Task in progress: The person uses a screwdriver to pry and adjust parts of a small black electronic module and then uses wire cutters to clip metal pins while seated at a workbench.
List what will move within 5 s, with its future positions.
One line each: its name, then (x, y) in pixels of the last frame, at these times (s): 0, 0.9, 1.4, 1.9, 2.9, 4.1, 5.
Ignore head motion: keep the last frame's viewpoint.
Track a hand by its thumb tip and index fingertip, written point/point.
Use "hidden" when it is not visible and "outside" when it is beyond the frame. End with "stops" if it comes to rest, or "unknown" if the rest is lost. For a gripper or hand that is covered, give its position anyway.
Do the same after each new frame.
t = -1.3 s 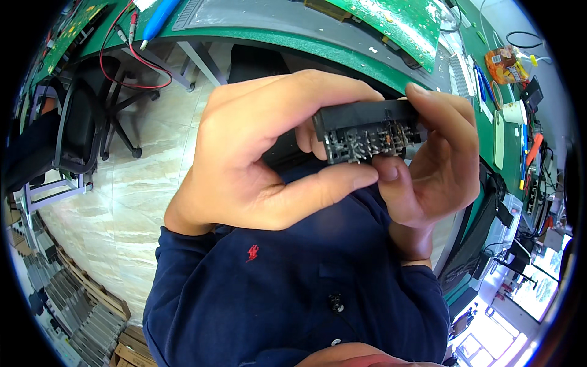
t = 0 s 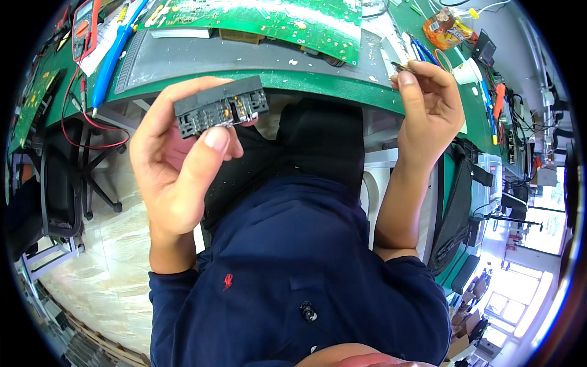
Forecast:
black electronic connector module: (221, 106) (230, 100) (183, 94) (165, 79) (178, 68) (220, 128) (204, 169)
small metal contact pin: (401, 68) hidden hidden hidden hidden (257, 97) (255, 138)
left hand: (223, 124)/(219, 76) (228, 99)/(226, 90) (175, 81)/(174, 83) (151, 73)/(149, 71) (164, 64)/(160, 66) (245, 105)/(242, 104) (235, 161)/(238, 139)
right hand: (399, 75)/(408, 63) (257, 77)/(260, 63) outside outside outside (279, 76)/(265, 49) (271, 127)/(264, 92)

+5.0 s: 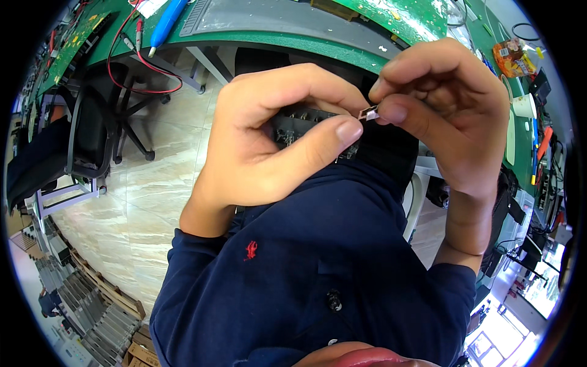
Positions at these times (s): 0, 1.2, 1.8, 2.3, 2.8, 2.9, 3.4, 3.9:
black electronic connector module: (307, 130) (342, 160) (350, 150) (346, 149) (347, 150) (346, 149) (354, 111) (373, 115)
small metal contact pin: (369, 114) (405, 155) (416, 155) (415, 154) (412, 152) (411, 153) (410, 150) (397, 125)
left hand: (352, 130)/(351, 108) (368, 159)/(382, 126) (366, 162)/(373, 121) (368, 159)/(370, 112) (367, 158)/(368, 113) (366, 158)/(367, 113) (359, 121)/(342, 64) (348, 98)/(364, 80)
right hand: (385, 108)/(393, 72) (412, 183)/(454, 141) (427, 182)/(461, 137) (426, 180)/(462, 135) (420, 174)/(453, 130) (419, 176)/(452, 131) (414, 156)/(458, 137) (398, 138)/(441, 132)

